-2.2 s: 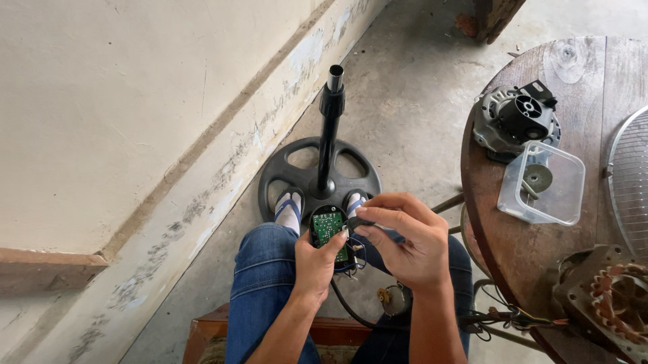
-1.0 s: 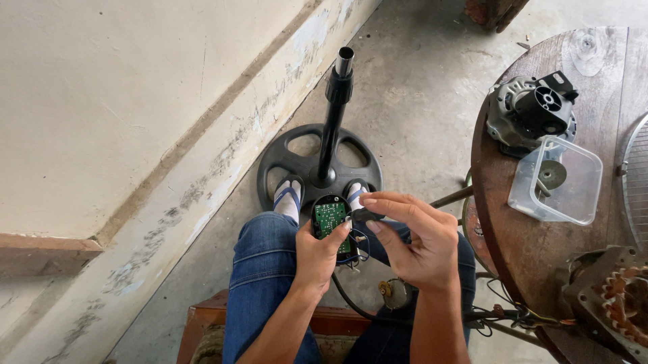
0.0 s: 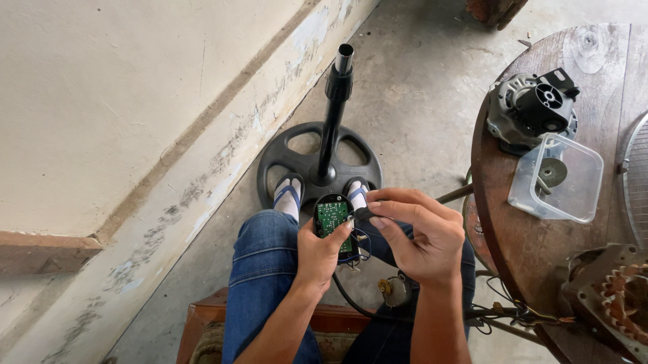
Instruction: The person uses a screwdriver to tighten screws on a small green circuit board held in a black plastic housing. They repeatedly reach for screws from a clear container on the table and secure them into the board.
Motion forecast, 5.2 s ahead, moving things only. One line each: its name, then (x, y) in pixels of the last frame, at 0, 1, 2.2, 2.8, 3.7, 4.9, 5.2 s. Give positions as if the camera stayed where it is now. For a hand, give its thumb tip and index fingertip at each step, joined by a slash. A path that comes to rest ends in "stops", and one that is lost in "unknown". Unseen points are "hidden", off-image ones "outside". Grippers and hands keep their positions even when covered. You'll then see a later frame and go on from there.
right hand: (371, 215)/(376, 205) (365, 219)/(372, 199) (357, 221)/(365, 204) (360, 222)/(375, 202) (364, 216)/(372, 204) (356, 223)/(366, 210) (367, 218)/(372, 206)

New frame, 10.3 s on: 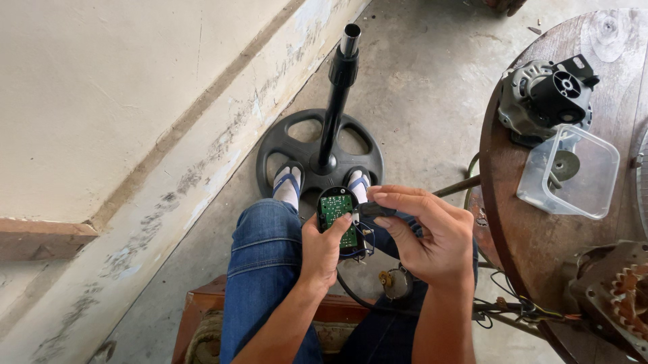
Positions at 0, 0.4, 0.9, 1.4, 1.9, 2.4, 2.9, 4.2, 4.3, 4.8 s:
right hand: (376, 213)/(381, 198) (372, 217)/(377, 200) (368, 217)/(374, 202) (365, 214)/(375, 198) (365, 218)/(368, 202) (358, 215)/(384, 203) (368, 216)/(368, 200) (367, 212)/(364, 204) (366, 212)/(365, 202) (365, 216)/(368, 199)

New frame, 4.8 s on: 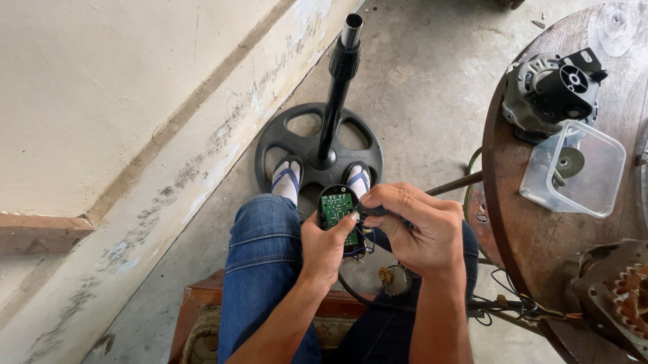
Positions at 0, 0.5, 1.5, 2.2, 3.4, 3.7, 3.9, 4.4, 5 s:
black plastic housing with green circuit board: (339, 217) (344, 218) (344, 219) (340, 213) (337, 216) (329, 213) (327, 210) (320, 200) (321, 200)
black-handled screwdriver: (372, 209) (375, 212) (378, 211) (386, 210) (369, 205) (364, 206) (368, 206) stops
left hand: (355, 215)/(352, 210) (360, 217)/(358, 210) (359, 218)/(357, 212) (356, 211)/(353, 205) (352, 215)/(349, 206) (346, 211)/(342, 203) (345, 207)/(340, 200) (337, 197)/(327, 189) (341, 198)/(331, 190)
right hand: (366, 212)/(369, 195) (373, 220)/(369, 197) (370, 218)/(375, 200) (373, 222)/(404, 198) (366, 201)/(367, 190) (359, 203)/(368, 194) (356, 210)/(374, 190) (377, 222)/(379, 206) (379, 213)/(383, 202)

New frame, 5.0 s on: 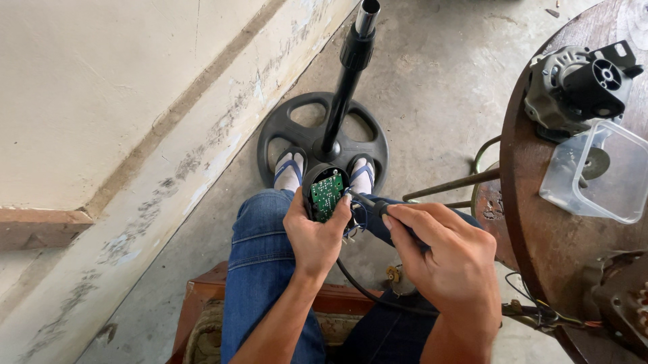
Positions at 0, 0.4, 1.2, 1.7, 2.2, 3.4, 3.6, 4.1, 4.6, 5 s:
black plastic housing with green circuit board: (328, 199) (330, 197) (329, 196) (334, 197) (335, 200) (367, 218) (367, 216) (388, 213) (433, 230) (458, 239)
black-handled screwdriver: (381, 209) (399, 215) (390, 206) (385, 205) (394, 202) hidden hidden (415, 168) (466, 187) (491, 196)
left hand: (349, 198)/(338, 189) (345, 194)/(341, 186) (337, 193)/(340, 187) (343, 194)/(344, 181) (344, 197)/(346, 187) (378, 216)/(379, 202) (379, 212)/(380, 205) (401, 213)/(400, 205) (447, 232)/(446, 225) (473, 239)/(469, 229)
right hand: (390, 216)/(395, 205) (395, 212)/(415, 201) (380, 191)/(376, 173) (354, 194)/(360, 183) (370, 187)/(374, 171) (382, 162)/(391, 145) (373, 178)/(376, 151) (442, 73)/(460, 89) (624, 165)/(621, 166) (600, 218)/(591, 212)

